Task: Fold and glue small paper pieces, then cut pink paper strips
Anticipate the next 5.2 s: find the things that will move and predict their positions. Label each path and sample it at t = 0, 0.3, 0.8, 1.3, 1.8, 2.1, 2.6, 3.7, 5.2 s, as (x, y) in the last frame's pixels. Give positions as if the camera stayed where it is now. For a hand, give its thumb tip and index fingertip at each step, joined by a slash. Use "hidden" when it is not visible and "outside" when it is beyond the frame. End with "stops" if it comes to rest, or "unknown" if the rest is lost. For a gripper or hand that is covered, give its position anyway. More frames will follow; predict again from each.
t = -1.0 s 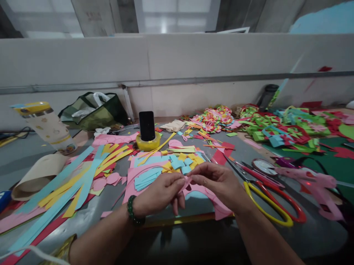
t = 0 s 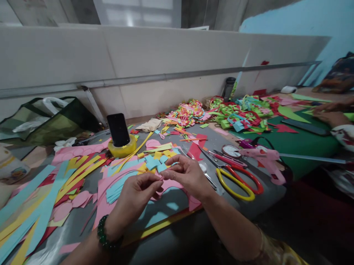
long thin pink paper strip: (161, 177) (162, 176) (160, 178) (162, 178) (166, 171) (167, 169) (168, 169) (174, 162) (176, 158)

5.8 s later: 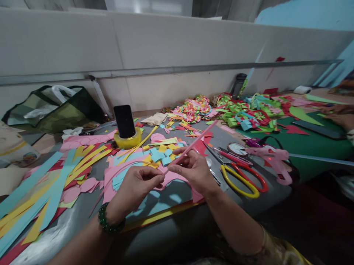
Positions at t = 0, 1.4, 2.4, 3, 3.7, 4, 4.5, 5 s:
long thin pink paper strip: (191, 146) (192, 139) (199, 139) (209, 137) (214, 135) (212, 136) (204, 139) (200, 140)

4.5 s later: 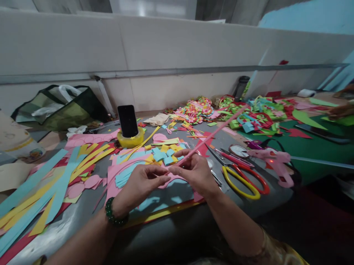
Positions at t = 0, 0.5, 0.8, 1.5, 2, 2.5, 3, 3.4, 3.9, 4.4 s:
long thin pink paper strip: (206, 140) (203, 140) (199, 143) (202, 149) (192, 156) (183, 169) (185, 180) (187, 181) (187, 181) (174, 184)
left hand: (172, 177)/(170, 180) (173, 175)/(171, 183) (171, 178)/(169, 186) (175, 179)/(172, 187) (174, 180)/(171, 189) (166, 198)/(162, 200) (183, 199)/(177, 203) (194, 187)/(190, 194) (184, 191)/(180, 197) (170, 195)/(168, 199)
right hand: (169, 169)/(175, 157) (168, 170)/(174, 156) (171, 169)/(177, 154) (168, 174)/(174, 159) (168, 173)/(175, 159) (188, 160)/(194, 148) (190, 174)/(194, 157) (189, 178)/(195, 167) (195, 175)/(204, 166) (179, 180)/(185, 163)

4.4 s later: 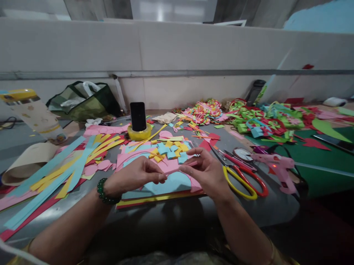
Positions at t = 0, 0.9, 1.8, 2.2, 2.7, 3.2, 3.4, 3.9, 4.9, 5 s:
long thin pink paper strip: (173, 172) (166, 171) (153, 176) (150, 172) (156, 176) (161, 168) (157, 167) (164, 160) (132, 176) (131, 176)
left hand: (169, 180)/(167, 184) (156, 176)/(153, 185) (142, 179)/(141, 188) (131, 170)/(131, 176) (151, 173)/(152, 168) (139, 173)/(134, 180) (145, 172)/(148, 163) (172, 160)/(175, 164) (176, 191)/(174, 173) (178, 194)/(173, 175)
right hand: (178, 168)/(186, 155) (192, 156)/(194, 141) (164, 176)/(172, 180) (168, 172)/(176, 177) (160, 176)/(166, 179) (187, 166)/(190, 174) (184, 164)/(185, 170) (174, 163)/(172, 166) (180, 168)/(183, 173) (181, 168)/(183, 171)

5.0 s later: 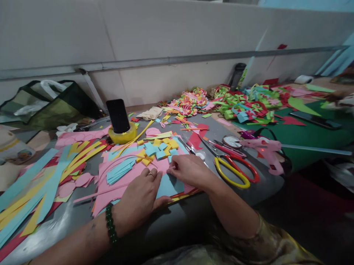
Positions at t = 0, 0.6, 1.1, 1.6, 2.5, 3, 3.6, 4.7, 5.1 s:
long thin pink paper strip: (116, 188) (114, 192) (115, 191) (118, 183) (121, 187) (126, 186) (123, 189) (116, 195) (116, 193)
black-handled craft knife: (188, 149) (188, 149) (196, 156) (213, 153) (206, 185) (229, 177) (179, 163) (209, 185) (211, 187)
left hand: (172, 197)/(164, 176) (179, 200)/(172, 170) (176, 196)/(171, 168) (166, 175)/(170, 176) (167, 176)/(170, 177) (169, 176)/(171, 176) (168, 181)/(180, 176) (169, 180)/(177, 176) (171, 181)/(178, 180)
right hand: (172, 167)/(175, 169) (204, 162)/(194, 158) (202, 161)/(199, 159) (219, 158)/(218, 160) (219, 191)/(213, 187) (223, 182)/(226, 184) (185, 172)/(196, 175) (221, 191)/(215, 186) (224, 191)/(218, 188)

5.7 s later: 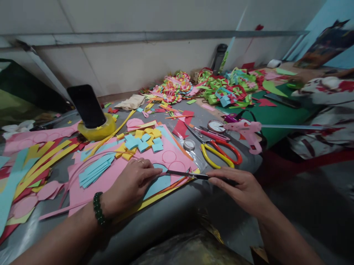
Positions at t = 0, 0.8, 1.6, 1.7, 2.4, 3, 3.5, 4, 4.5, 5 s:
long thin pink paper strip: (93, 201) (98, 191) (61, 194) (60, 195) (80, 207) (93, 215) (99, 214) stops
black-handled craft knife: (198, 176) (199, 175) (161, 156) (167, 193) (163, 156) (191, 177) (198, 181) (200, 183) (201, 182) (200, 185)
stack of pink, blue and yellow paper sheets: (129, 172) (129, 172) (125, 166) (125, 166) (124, 170) stops
left hand: (159, 175)/(166, 174) (154, 181)/(159, 178) (142, 170)/(148, 167) (141, 168)/(148, 165) (124, 191)/(123, 197) (155, 183)/(160, 174) (156, 189)/(161, 187) (154, 191)/(162, 183) (153, 192)/(161, 181) (156, 192)/(163, 182)
right hand: (211, 178)/(205, 176) (210, 178)/(205, 175) (176, 163)/(169, 162) (175, 177)/(168, 170) (166, 159)/(166, 157) (204, 181)/(199, 179) (212, 185)/(206, 181) (214, 186)/(209, 183) (215, 186)/(211, 182) (213, 188)/(208, 184)

